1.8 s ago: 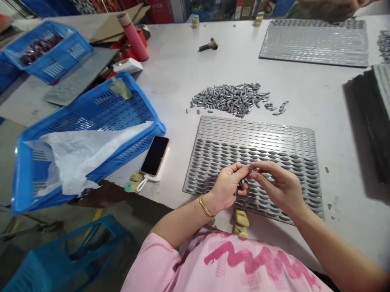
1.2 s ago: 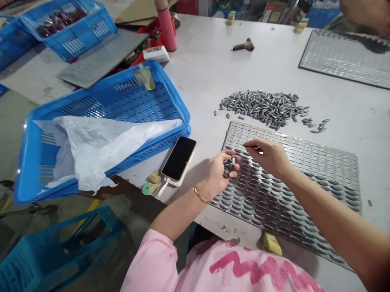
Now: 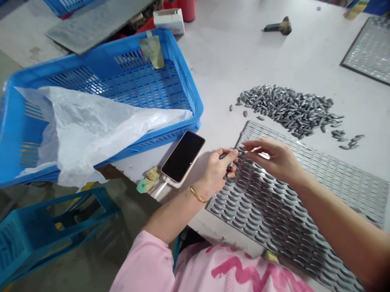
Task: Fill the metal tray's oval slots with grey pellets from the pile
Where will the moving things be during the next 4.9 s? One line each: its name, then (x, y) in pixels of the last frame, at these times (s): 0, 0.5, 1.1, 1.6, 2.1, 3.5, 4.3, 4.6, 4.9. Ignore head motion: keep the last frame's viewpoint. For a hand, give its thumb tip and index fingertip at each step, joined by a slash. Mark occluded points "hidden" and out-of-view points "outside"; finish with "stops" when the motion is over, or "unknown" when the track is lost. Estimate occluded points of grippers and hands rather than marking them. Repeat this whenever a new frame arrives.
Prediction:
handful of grey pellets: (228, 167) (230, 167) (223, 161) (224, 162) (220, 160) (228, 166) (230, 167) (232, 169) (233, 170)
grey oval pellet: hidden (238, 152) (245, 142) (243, 145) hidden hidden hidden hidden hidden
grey oval pellet: hidden hidden hidden hidden (227, 170) (252, 152) (250, 151) hidden hidden
left hand: (241, 151)/(233, 156) (239, 153)/(239, 154) (231, 148)/(231, 151) (229, 149)/(230, 151) (223, 149)/(223, 149) (236, 154)/(238, 151) (240, 156)/(241, 153) (245, 159)/(242, 158) (247, 155)/(243, 161)
right hand: (247, 154)/(242, 148) (246, 157)/(239, 155) (250, 145)/(246, 146) (247, 147)/(243, 148) (233, 179)/(225, 173) (255, 153)/(252, 155) (255, 153)/(254, 156) (253, 161)/(246, 158) (249, 158)/(248, 157)

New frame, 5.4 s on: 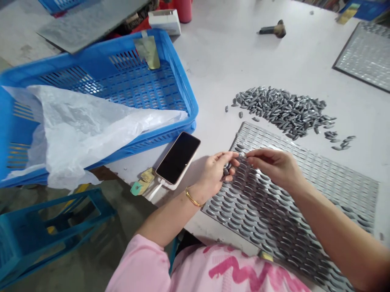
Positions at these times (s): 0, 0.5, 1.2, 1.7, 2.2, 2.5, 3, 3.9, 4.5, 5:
handful of grey pellets: (227, 169) (226, 169) (229, 173) (238, 179) (236, 179) (232, 173) (230, 175) (230, 174) (228, 173) (227, 173)
grey oval pellet: (243, 155) (248, 149) (250, 151) hidden hidden hidden hidden hidden hidden hidden
grey oval pellet: hidden hidden hidden (245, 172) (256, 169) (257, 157) (257, 158) hidden hidden hidden
grey oval pellet: hidden hidden hidden hidden hidden hidden hidden (245, 164) (260, 154) (259, 154)
left hand: (235, 154)/(237, 157) (235, 155)/(234, 157) (241, 160)/(235, 162) (248, 161)/(242, 172) (249, 167)/(246, 171) (238, 164)/(235, 163) (246, 160)/(244, 165) (247, 164)/(241, 167) (236, 163)/(232, 158) (232, 166)/(233, 158)
right hand: (248, 159)/(246, 158) (254, 153)/(248, 152) (261, 156)/(256, 154) (250, 175)/(249, 175) (263, 174)/(258, 172) (265, 161)/(258, 161) (263, 162)/(258, 163) (249, 172)/(244, 168) (266, 158)/(259, 157) (267, 160)/(259, 158)

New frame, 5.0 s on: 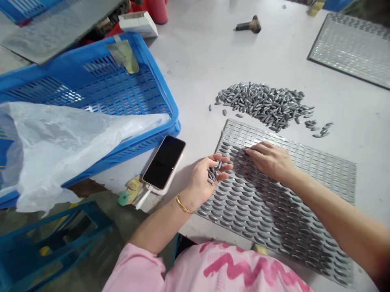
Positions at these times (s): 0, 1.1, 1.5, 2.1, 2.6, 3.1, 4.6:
handful of grey pellets: (214, 173) (238, 184) (251, 192) (230, 168) (228, 171) (236, 177) (236, 180)
grey oval pellet: hidden hidden (269, 181) (258, 159) (253, 157) hidden hidden
grey oval pellet: hidden hidden hidden hidden hidden (243, 167) (256, 154)
left hand: (218, 166)/(219, 157) (242, 162)/(255, 170) (274, 184)/(266, 184) (235, 159)/(236, 154) (232, 158)/(234, 154) (237, 159)/(249, 162) (244, 166)/(244, 163)
right hand: (253, 155)/(246, 154) (248, 180)/(241, 177) (275, 188)/(272, 185) (265, 161)/(261, 163) (259, 162)/(255, 162) (254, 169)/(243, 163) (262, 156)/(257, 157)

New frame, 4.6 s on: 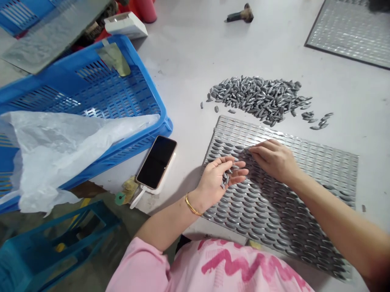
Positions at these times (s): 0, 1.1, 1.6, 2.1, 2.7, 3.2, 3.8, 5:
handful of grey pellets: (226, 178) (228, 180) (243, 182) (233, 176) (242, 180) (247, 183) (243, 180) (240, 182)
grey oval pellet: hidden (244, 167) (263, 178) (258, 158) (260, 157) hidden hidden hidden
grey oval pellet: hidden hidden hidden hidden hidden (257, 171) (259, 154) hidden
left hand: (233, 163)/(233, 161) (244, 167)/(240, 167) (266, 180)/(261, 174) (242, 161)/(240, 160) (253, 172)/(248, 165) (256, 171)/(256, 167) (251, 167)/(251, 165) (246, 173)/(247, 167)
right hand: (254, 153)/(249, 153) (254, 174)/(249, 169) (268, 182)/(264, 178) (264, 162)/(258, 161) (266, 163)/(259, 160) (272, 169)/(263, 169) (266, 157)/(258, 156) (249, 154)/(238, 152)

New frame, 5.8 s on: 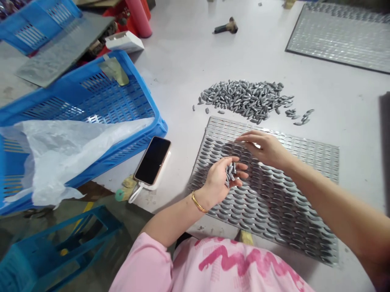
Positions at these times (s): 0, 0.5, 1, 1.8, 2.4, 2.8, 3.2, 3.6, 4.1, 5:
handful of grey pellets: (231, 173) (252, 187) (259, 190) (250, 183) (247, 180) (240, 173) (244, 183) (247, 184) (253, 180) (254, 182)
grey oval pellet: hidden (257, 180) (274, 177) (256, 154) hidden hidden hidden hidden hidden hidden
grey oval pellet: hidden hidden hidden hidden (261, 169) (267, 154) (257, 151) (258, 150) hidden hidden
grey oval pellet: hidden hidden hidden hidden hidden hidden hidden hidden (271, 179) (268, 158)
left hand: (232, 160)/(237, 160) (256, 169)/(264, 172) (276, 177)/(269, 177) (261, 167)/(261, 168) (263, 173)/(260, 170) (243, 159)/(244, 159) (250, 170)/(248, 167) (257, 170)/(258, 166) (276, 179)/(268, 179) (265, 172)/(264, 169)
right hand: (245, 143)/(235, 144) (261, 180)/(258, 179) (280, 181)/(275, 179) (261, 159)/(257, 158) (265, 170)/(261, 173) (272, 160)/(267, 160) (264, 155)/(257, 154) (265, 155)/(258, 154) (277, 182)/(271, 183) (276, 163)/(267, 161)

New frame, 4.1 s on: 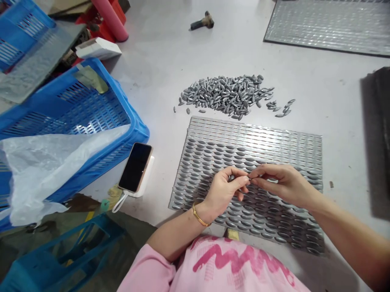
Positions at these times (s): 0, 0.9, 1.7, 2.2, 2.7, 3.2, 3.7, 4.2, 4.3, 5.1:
handful of grey pellets: (232, 180) (233, 182) (234, 180) (238, 188) (239, 185) (239, 189) (235, 185) (234, 179) (241, 184) (247, 186)
grey oval pellet: (249, 178) (250, 155) hidden hidden hidden hidden hidden hidden hidden hidden
grey oval pellet: hidden hidden (249, 179) (252, 177) (252, 150) (251, 150) hidden hidden hidden hidden
grey oval pellet: hidden hidden hidden hidden hidden hidden (249, 173) (274, 161) (269, 156) (262, 156)
left hand: (252, 178)/(247, 178) (242, 171)/(243, 168) (253, 181)/(247, 177) (253, 177)/(247, 184) (249, 178)/(243, 174) (248, 176)/(249, 173) (249, 176)/(247, 175) (240, 169)/(242, 164) (243, 176)/(246, 168) (252, 170)/(253, 174)
right hand: (255, 181)/(250, 181) (258, 160)/(250, 158) (257, 184)/(252, 181) (259, 188)/(251, 184) (257, 154)/(252, 153) (258, 154)/(256, 156) (257, 171)/(250, 165) (281, 168)/(273, 167) (277, 160)/(270, 160) (268, 159)/(264, 160)

